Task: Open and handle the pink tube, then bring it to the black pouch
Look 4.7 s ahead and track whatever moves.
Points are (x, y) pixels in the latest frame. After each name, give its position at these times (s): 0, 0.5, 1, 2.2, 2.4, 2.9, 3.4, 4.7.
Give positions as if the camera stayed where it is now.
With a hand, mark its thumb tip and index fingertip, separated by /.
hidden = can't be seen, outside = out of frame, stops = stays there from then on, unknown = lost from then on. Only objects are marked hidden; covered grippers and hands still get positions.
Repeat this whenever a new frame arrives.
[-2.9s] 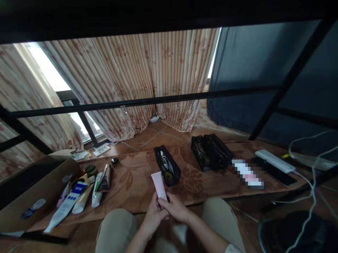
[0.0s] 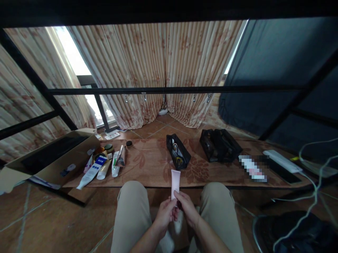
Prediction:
left hand: (177, 199)/(178, 205) (180, 204)/(180, 212) (180, 203)/(180, 210) (178, 202)/(180, 202) (178, 204)/(180, 204) (178, 203)/(181, 204) (176, 199)/(179, 203) (178, 200)/(179, 206)

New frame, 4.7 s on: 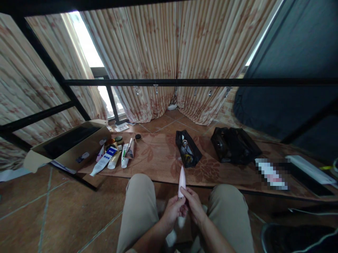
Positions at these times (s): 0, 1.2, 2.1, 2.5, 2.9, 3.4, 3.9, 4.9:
left hand: (186, 197)/(186, 203) (182, 195)/(179, 197) (184, 198)/(181, 198) stops

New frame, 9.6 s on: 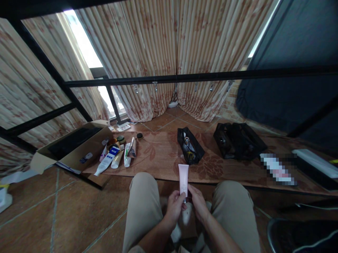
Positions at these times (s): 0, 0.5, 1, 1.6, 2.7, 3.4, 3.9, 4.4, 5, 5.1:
pink tube with silver cap: (183, 181) (183, 181) (184, 181) (184, 181) (184, 180) (184, 181) (184, 179) (189, 180) (213, 137) (202, 131)
left hand: (186, 192)/(184, 196) (185, 192)/(184, 196) (186, 193)/(184, 196) (187, 193)/(184, 196) (187, 193)/(184, 196) (182, 190)/(184, 197) (188, 196)/(184, 194) (191, 198)/(184, 191) (188, 148)/(182, 144) (189, 144)/(182, 138)
right hand: (187, 185)/(184, 190) (187, 184)/(184, 191) (187, 184)/(185, 192) (187, 185)/(185, 192) (186, 186)/(184, 192) (187, 185)/(183, 190) (182, 188)/(181, 190) (182, 188)/(180, 185) (210, 140)/(203, 141) (204, 131)/(198, 132)

